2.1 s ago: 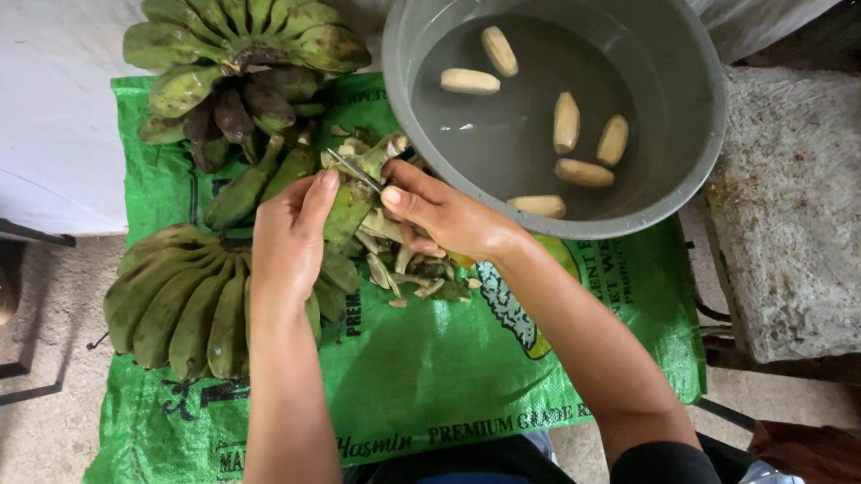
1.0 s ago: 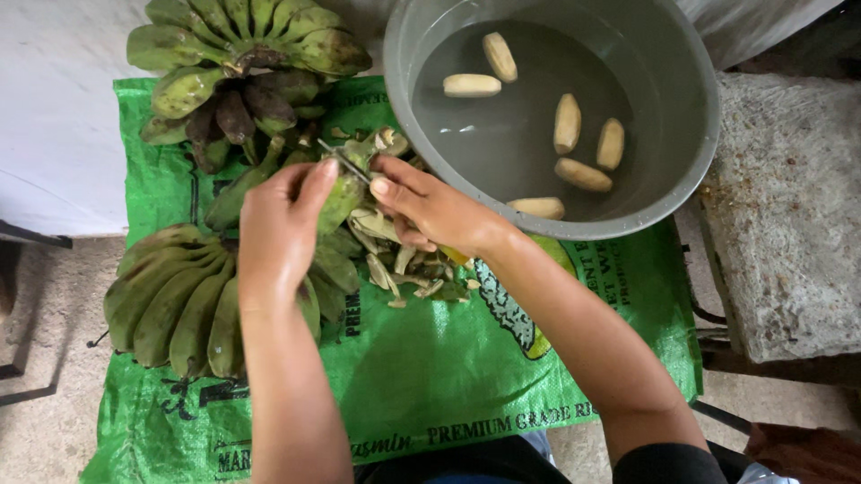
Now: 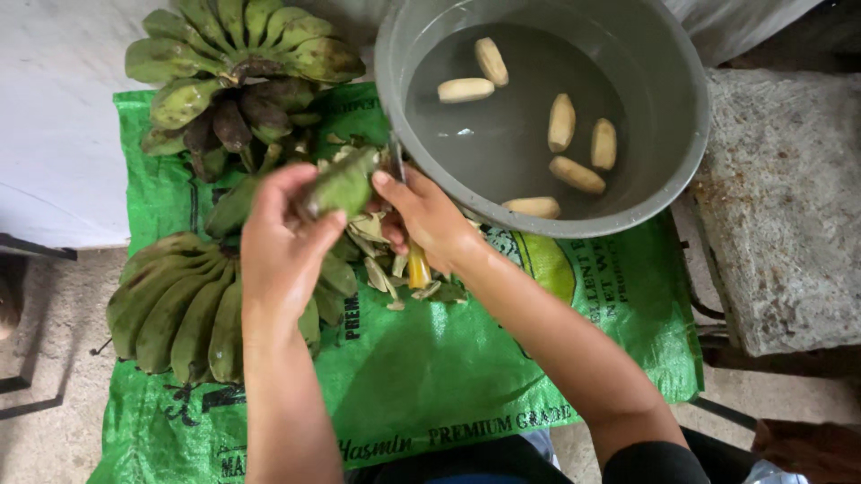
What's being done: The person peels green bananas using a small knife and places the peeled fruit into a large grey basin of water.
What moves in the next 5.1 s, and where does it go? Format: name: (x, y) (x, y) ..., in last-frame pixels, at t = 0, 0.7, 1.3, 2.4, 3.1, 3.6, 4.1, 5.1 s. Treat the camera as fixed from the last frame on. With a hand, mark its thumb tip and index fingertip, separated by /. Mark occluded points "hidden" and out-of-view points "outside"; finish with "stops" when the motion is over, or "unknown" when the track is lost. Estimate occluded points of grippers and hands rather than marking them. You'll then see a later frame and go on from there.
green banana: (340, 186) (364, 174) (361, 182) (355, 176) (365, 183) (356, 201) (357, 222) (367, 192)
small knife with yellow handle: (406, 212) (387, 151) (381, 210) (372, 200) (359, 180) (356, 197) (353, 214) (407, 178)
left hand: (339, 207)/(302, 166) (387, 200)/(372, 156) (370, 217)/(350, 160) (357, 205)/(328, 144) (368, 219)/(342, 170) (366, 228)/(346, 174) (361, 254)/(371, 204) (354, 208)/(341, 160)
right hand: (378, 172)/(370, 185) (401, 162)/(380, 166) (375, 230)/(391, 150) (359, 217)/(377, 147) (363, 200)/(373, 149) (360, 216)/(363, 166) (363, 237)/(366, 190) (386, 173)/(369, 173)

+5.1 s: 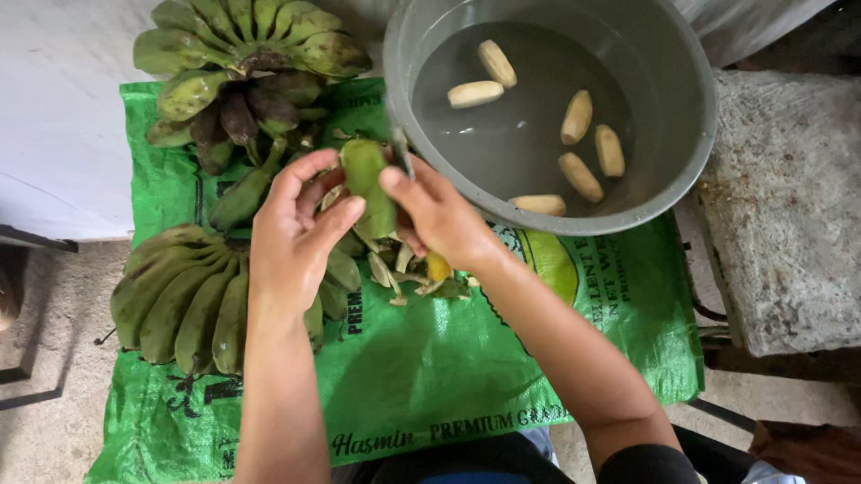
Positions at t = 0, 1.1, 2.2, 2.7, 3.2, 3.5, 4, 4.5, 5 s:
green banana: (369, 188) (335, 125) (332, 120) (330, 130) (331, 140) (332, 149) (351, 159) (353, 146) (342, 139)
small knife with yellow handle: (409, 175) (373, 179) (379, 181) (377, 181) (377, 181) (377, 184) (391, 181) (387, 167) (386, 166)
left hand: (356, 204)/(343, 156) (321, 129)/(342, 115) (345, 148)/(312, 90) (350, 155)/(302, 103) (351, 166)/(307, 117) (351, 174)/(307, 127) (361, 180)/(329, 131) (367, 174)/(330, 112) (364, 174)/(308, 110)
right hand: (388, 170)/(371, 169) (379, 192)/(380, 134) (389, 194)/(372, 139) (384, 194)/(373, 143) (387, 196)/(374, 150) (390, 196)/(369, 163) (403, 187)/(376, 146) (401, 177)/(376, 132) (401, 173)/(374, 134)

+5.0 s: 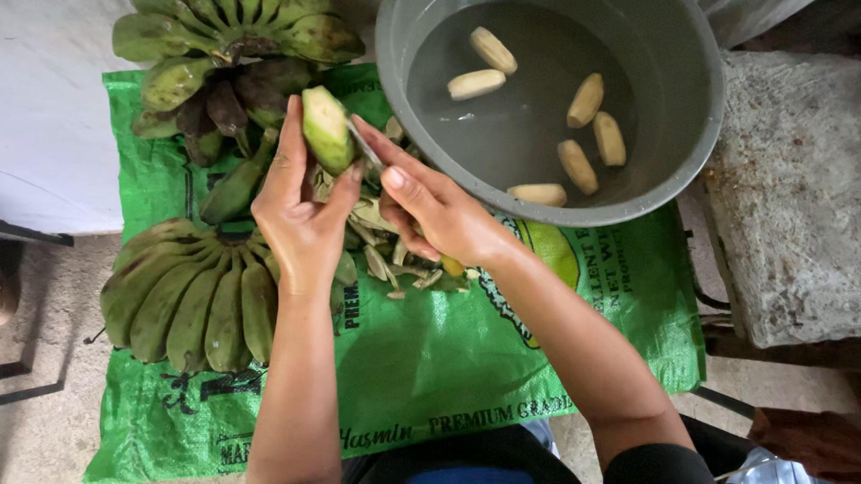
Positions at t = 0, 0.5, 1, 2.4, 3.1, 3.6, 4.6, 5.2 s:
green banana: (328, 130) (347, 135) (354, 157) (355, 151) (354, 154) (360, 160) (336, 153) (344, 158)
small knife with yellow handle: (374, 159) (387, 158) (388, 164) (382, 179) (379, 173) (382, 160) (370, 182) (376, 176)
left hand: (353, 167)/(291, 100) (370, 172)/(311, 113) (374, 182)/(327, 123) (358, 169)/(342, 129) (373, 180)/(342, 127) (378, 181)/(347, 128) (333, 167)/(309, 132) (338, 177)/(317, 135)
right hand: (389, 166)/(362, 124) (404, 166)/(371, 124) (404, 176)/(384, 155) (381, 188)/(396, 133) (384, 185)/(381, 130) (390, 172)/(384, 133) (375, 199)/(375, 156) (381, 184)/(378, 151)

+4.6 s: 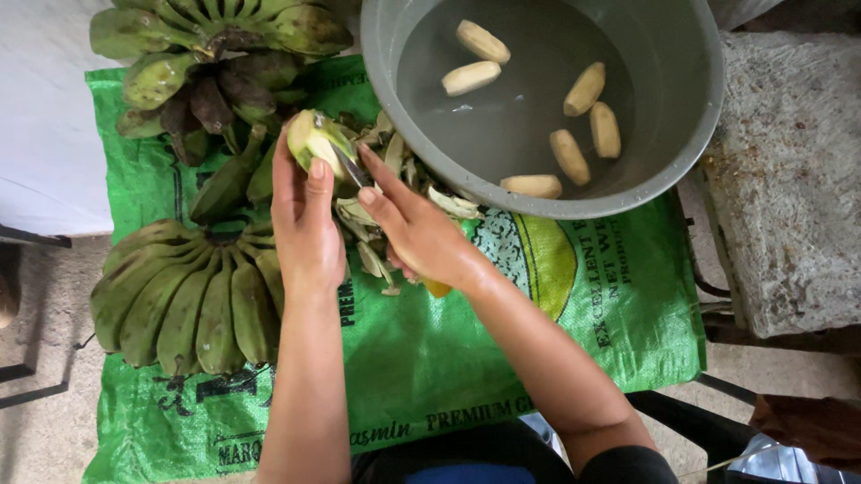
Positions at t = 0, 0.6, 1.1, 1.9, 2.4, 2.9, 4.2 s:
green banana: (323, 148) (331, 153) (326, 143) (322, 166) (305, 145) (319, 150) (320, 163)
small knife with yellow handle: (358, 177) (365, 170) (358, 166) (407, 204) (373, 179) (362, 189) (371, 184)
left hand: (319, 163)/(294, 126) (324, 173)/(303, 129) (333, 156)/(305, 124) (304, 158)/(314, 146) (270, 152)/(279, 130) (283, 153)/(297, 122) (300, 177)/(292, 131)
right hand: (363, 195)/(363, 150) (370, 179)/(367, 145) (353, 172)/(357, 114) (388, 164)/(403, 217) (382, 199)/(376, 169) (368, 211)/(377, 157) (378, 204)/(362, 157)

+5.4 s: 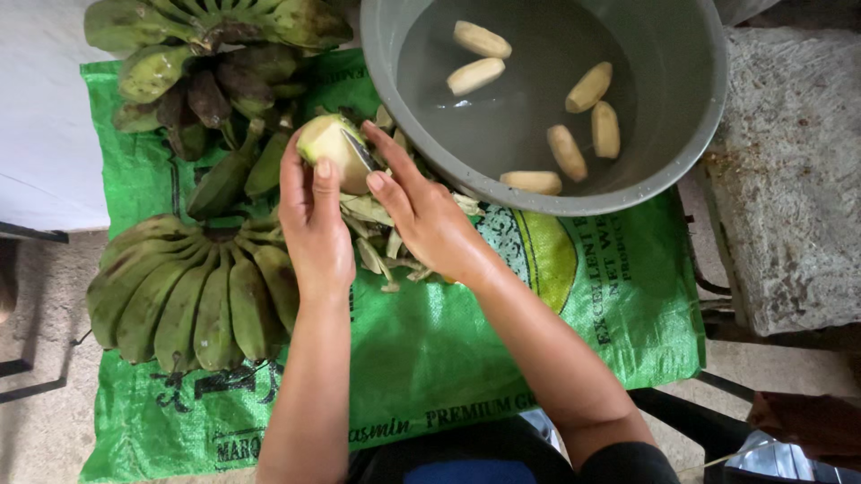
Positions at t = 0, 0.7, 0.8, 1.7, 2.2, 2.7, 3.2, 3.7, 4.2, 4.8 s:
green banana: (335, 152) (342, 156) (339, 155) (332, 146) (297, 148) (308, 143) (312, 152) (318, 154) (313, 154) (352, 201)
small knife with yellow handle: (369, 163) (380, 162) (376, 159) (396, 196) (384, 162) (359, 188) (356, 192) (367, 183) (381, 179) (373, 192)
left hand: (322, 161)/(310, 129) (331, 162)/(317, 121) (329, 164)/(323, 119) (351, 155)/(308, 114) (281, 147)/(286, 130) (294, 160)/(274, 118) (325, 176)/(281, 147) (338, 185)/(287, 153) (320, 181)/(277, 138) (332, 171)/(353, 157)
right hand: (373, 175)/(372, 118) (391, 169)/(373, 140) (386, 172)/(371, 141) (385, 159)/(365, 142) (386, 176)/(391, 144) (361, 210)/(374, 150) (360, 208)/(354, 173) (374, 199)/(369, 170) (389, 189)/(372, 171) (375, 216)/(374, 137)

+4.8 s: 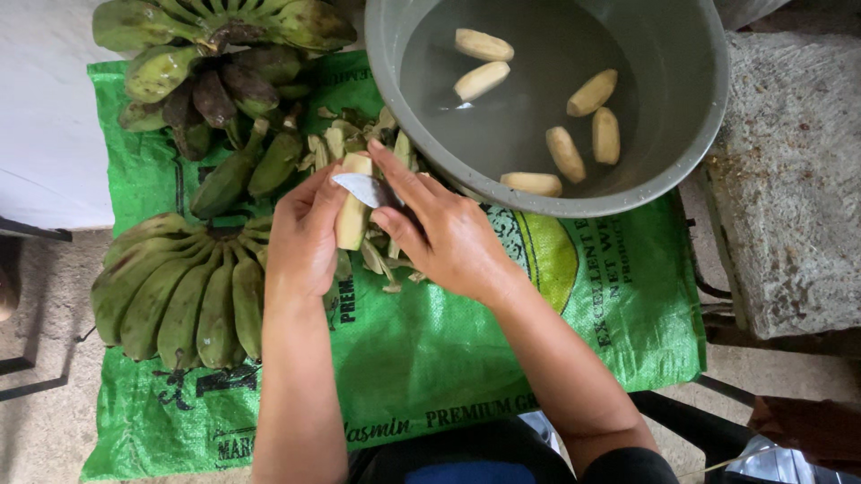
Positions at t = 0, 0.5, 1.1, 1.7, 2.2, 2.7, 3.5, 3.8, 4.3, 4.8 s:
green banana: (354, 203) (329, 172) (321, 162) (317, 166) (332, 171) (312, 155) (324, 157) (324, 161) (379, 202) (346, 155)
small knife with yellow handle: (375, 194) (410, 222) (365, 219) (363, 210) (370, 202) (381, 195) (370, 200) (371, 197) (428, 222) (385, 186)
left hand: (335, 173)/(355, 159) (304, 160)/(335, 143) (295, 155)/(309, 144) (293, 157)/(301, 142) (302, 159)/(319, 140) (282, 155)/(285, 123) (304, 173)/(294, 115) (307, 166)/(299, 122) (352, 205)/(362, 146) (334, 157)/(316, 117)
right hand: (377, 217)/(377, 140) (404, 190)/(385, 168) (365, 240)/(377, 174) (369, 229)/(372, 171) (379, 219)/(376, 181) (396, 216)/(398, 187) (378, 222)/(379, 155) (380, 218)/(371, 154) (411, 177)/(399, 124) (392, 204)/(395, 145)

